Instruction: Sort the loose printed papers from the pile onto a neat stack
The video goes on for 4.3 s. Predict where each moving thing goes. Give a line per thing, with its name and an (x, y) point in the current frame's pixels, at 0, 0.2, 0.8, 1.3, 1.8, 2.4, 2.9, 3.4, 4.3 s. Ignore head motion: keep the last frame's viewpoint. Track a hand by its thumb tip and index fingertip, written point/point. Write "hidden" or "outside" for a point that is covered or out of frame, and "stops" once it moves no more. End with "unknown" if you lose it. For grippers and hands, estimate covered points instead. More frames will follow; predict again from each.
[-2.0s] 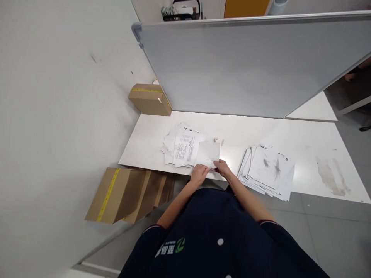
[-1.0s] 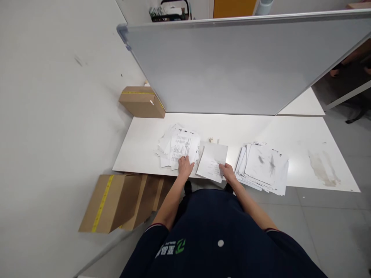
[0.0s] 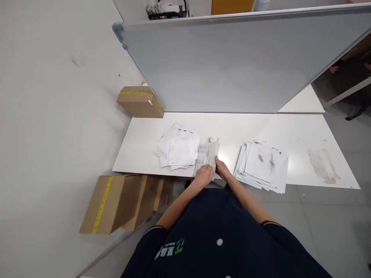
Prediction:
white printed form sheets: (206, 158) (209, 159) (215, 154) (218, 156) (215, 159) (220, 156) (219, 158) (223, 165) (225, 159)
left hand: (211, 170)/(213, 171) (214, 170)/(213, 166) (205, 156)/(206, 154) (207, 155)/(208, 154) (202, 153)/(197, 143) (205, 157)/(208, 156) (204, 156)/(207, 156) (209, 157)/(211, 159) (208, 154)/(213, 149)

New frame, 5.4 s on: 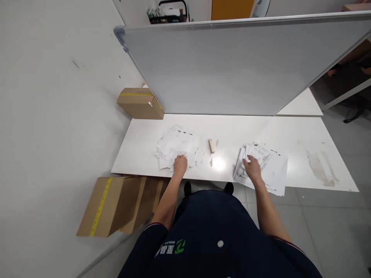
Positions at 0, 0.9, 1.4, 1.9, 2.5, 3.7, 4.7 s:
printed sheets with black smudged edges: (183, 149) (209, 163) (210, 163) (204, 161) (209, 157) (213, 158) (214, 161)
left hand: (185, 158)/(184, 156) (191, 157)/(186, 153) (177, 152)/(178, 154) (192, 164)/(191, 167) (199, 156)/(198, 157) (205, 157)/(206, 156) (207, 154)/(209, 155)
right hand: (244, 159)/(246, 156) (216, 163)/(215, 164) (216, 163)/(215, 162) (216, 160)/(213, 160) (218, 161)/(215, 157) (221, 159)/(221, 158) (223, 159)/(221, 160)

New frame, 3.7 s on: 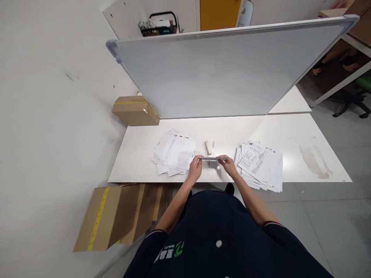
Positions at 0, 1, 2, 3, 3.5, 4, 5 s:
printed sheets with black smudged edges: (210, 159) (211, 162) (216, 167) (224, 161) (228, 160) (262, 165) (259, 164)
left hand: (201, 160)/(203, 158) (203, 156)/(206, 157) (201, 162)/(198, 166) (204, 158)/(208, 151) (204, 158)/(208, 151) (188, 162)/(177, 155) (190, 166)/(189, 169)
right hand: (218, 160)/(217, 159) (219, 160)/(218, 161) (228, 164)/(228, 167) (235, 166)/(237, 171) (241, 165)/(241, 170) (268, 168)/(277, 167) (201, 162)/(201, 165)

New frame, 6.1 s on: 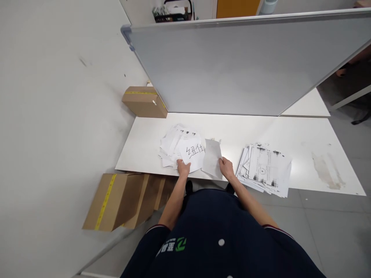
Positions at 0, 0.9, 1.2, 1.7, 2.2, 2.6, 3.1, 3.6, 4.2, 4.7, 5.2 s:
white sheets with handwriting: (212, 158) (213, 154) (214, 157) (217, 158) (216, 156) (215, 161) (214, 163) (224, 171) (227, 165) (228, 164) (265, 165)
left hand: (190, 163)/(183, 160) (204, 159)/(198, 153) (204, 156)/(204, 155) (208, 157)/(209, 154) (206, 155)/(207, 154) (208, 161)/(208, 152) (204, 163)/(209, 160) (213, 163)/(213, 162) (212, 156)/(214, 149) (211, 158)/(215, 151) (195, 157)/(189, 149)
right hand: (221, 159)/(219, 164) (220, 160)/(217, 160) (221, 160)/(218, 159) (222, 159)/(221, 158) (223, 159)/(221, 159) (231, 162)/(228, 163) (227, 164)/(225, 164) (231, 171)/(230, 171) (233, 165)/(233, 166) (234, 163)/(234, 164) (272, 167)/(275, 168)

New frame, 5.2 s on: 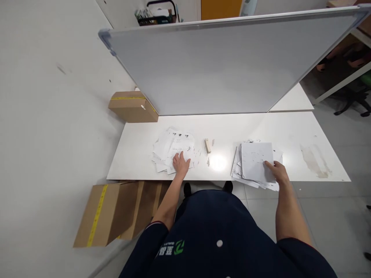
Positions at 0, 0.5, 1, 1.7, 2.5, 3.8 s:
printed table sheet paired with white sheet: (181, 150) (182, 149) (195, 163) (212, 165) (204, 160) (213, 159)
left hand: (189, 159)/(182, 152) (184, 158)/(184, 156) (184, 163)/(185, 163) (186, 159)/(185, 156) (194, 165)/(196, 161) (201, 159)/(203, 157)
right hand: (264, 162)/(267, 163) (235, 159)/(237, 155) (207, 159)/(205, 161) (219, 163)/(218, 163) (219, 156)/(216, 156) (219, 159)/(217, 157)

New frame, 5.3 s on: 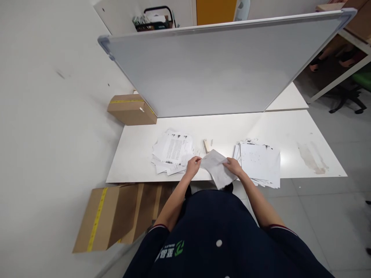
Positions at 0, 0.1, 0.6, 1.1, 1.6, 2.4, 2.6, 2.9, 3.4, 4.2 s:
printed table sheet paired with white sheet: (218, 168) (220, 169) (221, 164) (221, 162) (240, 158) (255, 161) stops
white sheet with dense printed text: (175, 149) (175, 149) (175, 149) (175, 149) (175, 149) (177, 149) (174, 149) (168, 151) (167, 152) (204, 163)
left hand: (200, 160)/(202, 160) (199, 160)/(202, 159) (203, 156)/(205, 151) (203, 158)/(207, 151) (192, 157)/(190, 151) (180, 161)/(180, 160) (176, 159)/(178, 160) (176, 159)/(178, 162) (177, 157)/(178, 160) (187, 161)/(181, 157)
right hand: (224, 164)/(224, 164) (226, 166)/(227, 167) (227, 164)/(227, 165) (226, 161)/(226, 161) (246, 159)/(246, 160) (226, 158)/(227, 152) (212, 163)/(211, 158) (204, 165)/(202, 162) (199, 164)/(199, 164) (210, 163)/(208, 164)

